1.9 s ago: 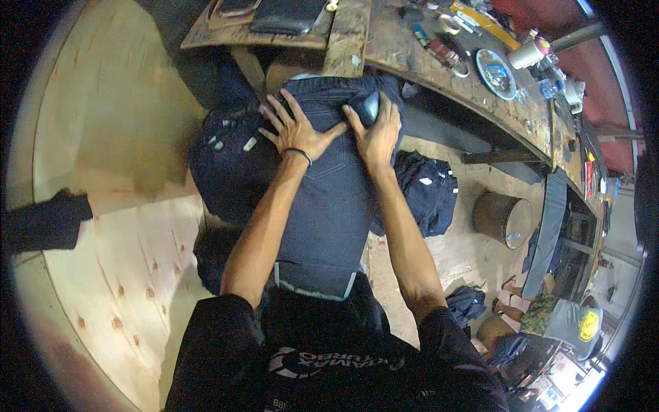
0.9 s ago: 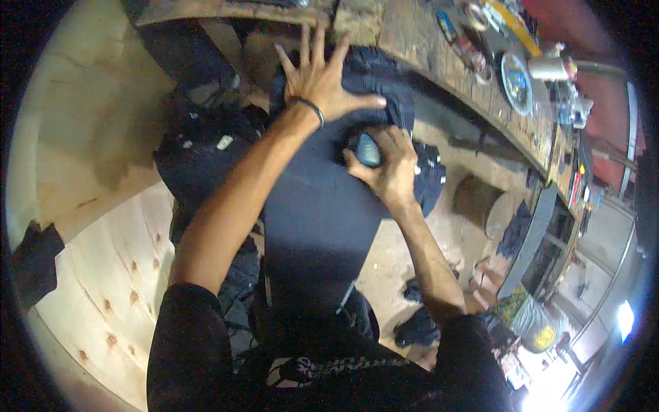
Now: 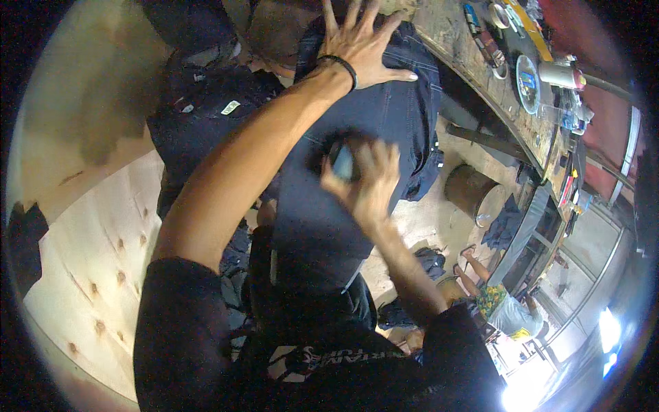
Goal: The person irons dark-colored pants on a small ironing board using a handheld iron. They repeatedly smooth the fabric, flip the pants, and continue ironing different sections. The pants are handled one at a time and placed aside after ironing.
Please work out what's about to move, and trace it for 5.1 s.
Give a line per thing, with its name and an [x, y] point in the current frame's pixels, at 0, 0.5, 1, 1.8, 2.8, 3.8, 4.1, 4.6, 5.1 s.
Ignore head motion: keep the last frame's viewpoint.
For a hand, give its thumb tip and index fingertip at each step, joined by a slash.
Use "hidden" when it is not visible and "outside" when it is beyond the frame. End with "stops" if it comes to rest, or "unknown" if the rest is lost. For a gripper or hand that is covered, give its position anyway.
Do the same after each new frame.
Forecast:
small blue-black handheld iron: [342, 162] [312, 155] [384, 165] hidden [291, 203] [313, 255] [329, 222] [364, 171] [388, 177]
dark denim Dior shorts: [355, 139] [361, 126] [352, 135] [284, 235] [346, 141] [354, 152] [351, 148] [342, 131] [349, 149]
left hand: [413, 69]/outside [408, 67]/outside [406, 71]/outside [200, 223]/[197, 220] [416, 121]/[400, 77] [418, 99]/[414, 36] [400, 125]/[427, 66] [407, 116]/[428, 69] [322, 105]/[285, 74]
right hand: [320, 200]/[339, 181] [297, 195]/[316, 172] [347, 189]/[371, 175] [313, 295]/[332, 262] [285, 193]/[305, 169] [303, 261]/[319, 242] [318, 216]/[341, 196] [339, 183]/[358, 162] [392, 166]/[411, 145]

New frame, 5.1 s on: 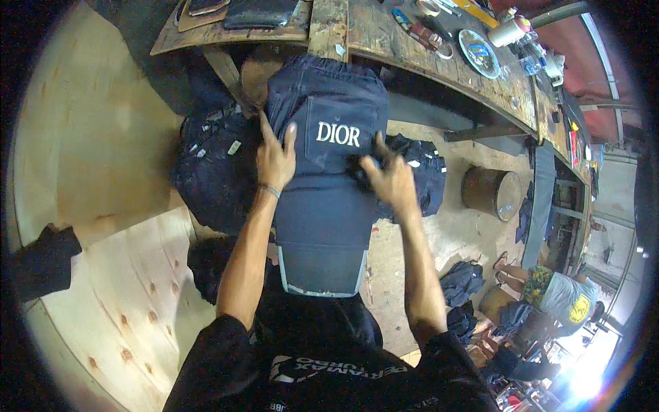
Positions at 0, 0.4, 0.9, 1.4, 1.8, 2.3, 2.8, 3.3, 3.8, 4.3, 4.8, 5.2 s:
small blue-black handheld iron: [369, 171] [362, 188] [352, 212] [363, 121] [365, 119] [303, 188] [317, 138] [333, 210] [309, 200] [389, 234] [392, 327] [394, 310]
dark denim Dior shorts: [326, 154] [334, 235] [334, 211] [326, 165] [323, 167] [337, 153] [342, 152] [331, 166] [343, 159] [341, 192] [353, 284] [414, 195]
left hand: [295, 123]/[265, 109] [281, 249]/[276, 238] [293, 165]/[256, 153] [338, 134]/[316, 118] [336, 123]/[327, 113] [340, 95]/[290, 58] [341, 84]/[298, 82] [338, 83]/[296, 82] [344, 80]/[303, 82] [295, 206]/[286, 186] [338, 328]/[334, 301] [399, 198]/[400, 165]
right hand: [366, 159]/[383, 140] [300, 298]/[325, 251] [332, 191]/[354, 150] [367, 101]/[369, 89] [372, 94]/[365, 88] [293, 197]/[300, 169] [310, 197]/[316, 169] [323, 200]/[333, 179] [303, 212]/[315, 194] [389, 204]/[393, 207] [399, 310]/[399, 301] [451, 221]/[470, 225]

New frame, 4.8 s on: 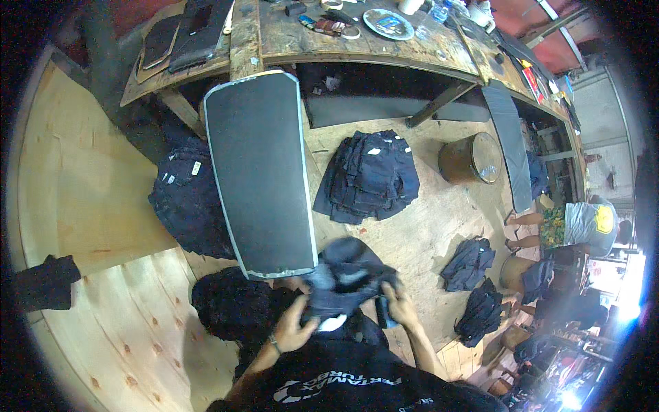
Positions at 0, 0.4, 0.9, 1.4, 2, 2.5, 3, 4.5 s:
small blue-black handheld iron: [385, 310] [379, 289] [371, 261] [266, 182] [266, 180] hidden hidden [340, 213]
dark denim Dior shorts: [345, 283] [384, 185] [379, 171] stops
dark denim Dior shorts: [191, 201] [191, 201] [203, 197] [201, 201] [199, 201] [239, 213] [285, 227] [264, 202]
left hand: [315, 315]/[305, 287] [330, 162]/[318, 131] [191, 190]/[178, 181] [188, 192]/[178, 184] [203, 208]/[193, 195] [243, 244]/[241, 232] [268, 287]/[272, 276] [297, 188]/[281, 151]
right hand: [386, 288]/[385, 281] [416, 186]/[442, 186] [373, 239]/[381, 238] [253, 183]/[270, 171] [252, 184]/[270, 172] [276, 225]/[291, 216] [281, 280]/[275, 273] [312, 183]/[327, 191]

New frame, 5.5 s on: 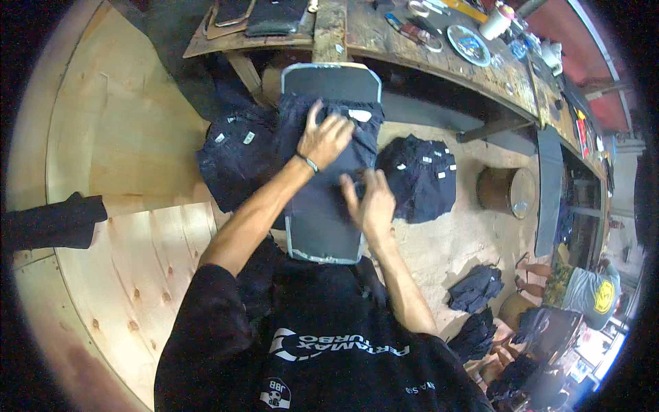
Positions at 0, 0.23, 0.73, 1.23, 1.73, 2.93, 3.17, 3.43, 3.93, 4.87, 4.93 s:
small blue-black handheld iron: [357, 192] [342, 204] [316, 152] [322, 222] [334, 223] [364, 153] [368, 65] [353, 152] [341, 168] [325, 157] [323, 152]
dark denim Dior shorts: [327, 160] [325, 157] [325, 149] [332, 151] [329, 153] [335, 191] [330, 142] [341, 134] [343, 140] [338, 127] [338, 128]
left hand: [349, 139]/[348, 122] [347, 137]/[331, 95] [356, 136]/[350, 100] [354, 130]/[349, 83] [350, 131]/[346, 83] [342, 171]/[291, 140] [349, 111]/[308, 71] [354, 107]/[324, 62] [355, 104]/[332, 61] [362, 113]/[353, 63] [362, 113]/[351, 62]
right hand: [350, 185]/[371, 182] [325, 206]/[346, 180] [303, 181]/[314, 153] [318, 221]/[323, 192] [325, 215]/[333, 190] [349, 151]/[374, 133] [353, 71]/[378, 54] [347, 139]/[361, 125] [333, 179]/[344, 164] [313, 197]/[315, 177] [319, 184]/[324, 164]

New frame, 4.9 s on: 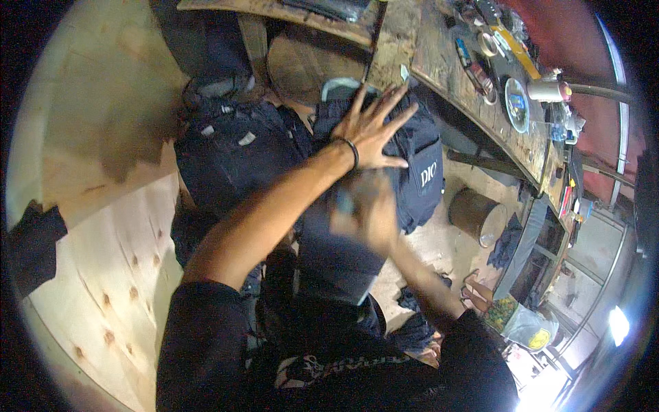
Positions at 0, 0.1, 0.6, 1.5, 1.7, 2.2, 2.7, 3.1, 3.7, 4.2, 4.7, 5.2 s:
small blue-black handheld iron: [345, 203] [343, 196] [399, 179] [444, 186] [321, 249] [352, 220] [355, 234] [361, 243] [406, 194] [229, 201] [409, 130] [404, 127]
dark denim Dior shorts: [371, 175] [371, 178] [350, 179] [333, 191] [332, 186] [328, 186] [320, 189] [313, 184] [314, 184] [338, 223] [351, 180] [341, 185]
left hand: [401, 165]/[415, 105] [402, 167]/[415, 105] [319, 196]/[295, 178] [385, 196]/[412, 150] [397, 195]/[430, 149] [401, 194]/[428, 146] [398, 189]/[423, 143] [399, 203]/[418, 145] [357, 170]/[342, 141] [266, 235]/[264, 225] [366, 150]/[333, 109] [358, 178]/[351, 139]
right hand: [323, 247]/[330, 225] [332, 232]/[343, 212] [384, 179]/[406, 175] [424, 195]/[433, 187] [328, 240]/[359, 212] [330, 251]/[345, 230] [337, 266]/[350, 244] [349, 276]/[357, 250] [384, 210]/[407, 183] [231, 233]/[245, 194] [395, 138]/[423, 131] [392, 128]/[422, 121]

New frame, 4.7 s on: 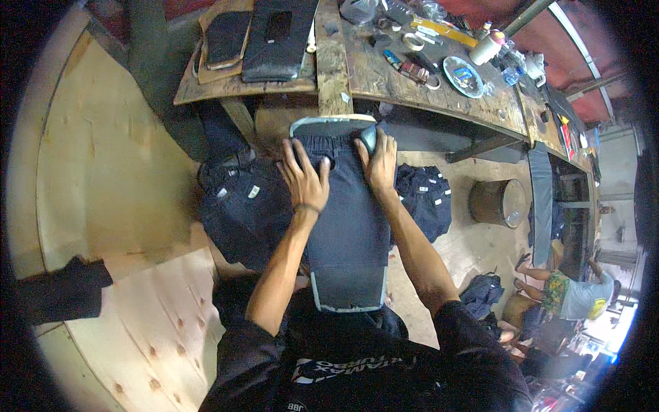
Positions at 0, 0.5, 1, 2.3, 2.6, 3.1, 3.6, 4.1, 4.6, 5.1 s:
small blue-black handheld iron: [368, 139] [364, 138] [327, 229] [352, 264] [394, 178] [430, 338] [418, 296] [397, 327] [396, 312] hidden
dark denim Dior shorts: [345, 201] [339, 208] [349, 199] [352, 197] [340, 193] [394, 317] [420, 212] stops
dark denim shorts: [245, 211] [245, 211] [245, 211] [245, 211] [245, 211] [245, 211] [251, 218] [275, 260] [346, 318] [345, 252]
left hand: [336, 165]/[302, 144] [340, 191]/[329, 164] [351, 178]/[315, 126] [354, 176]/[323, 124] [314, 202]/[301, 189] [381, 343]/[383, 321] [267, 200]/[255, 192] [312, 291]/[304, 288] [335, 327]/[319, 307] [365, 243]/[363, 209]
right hand: [359, 149]/[379, 135] [354, 143]/[378, 128] [329, 247]/[326, 220] [356, 251]/[355, 236] [392, 162]/[388, 162] [438, 319]/[428, 320] [415, 285]/[425, 277] [391, 332]/[389, 324] [384, 312]/[393, 304] [380, 247]/[400, 214]

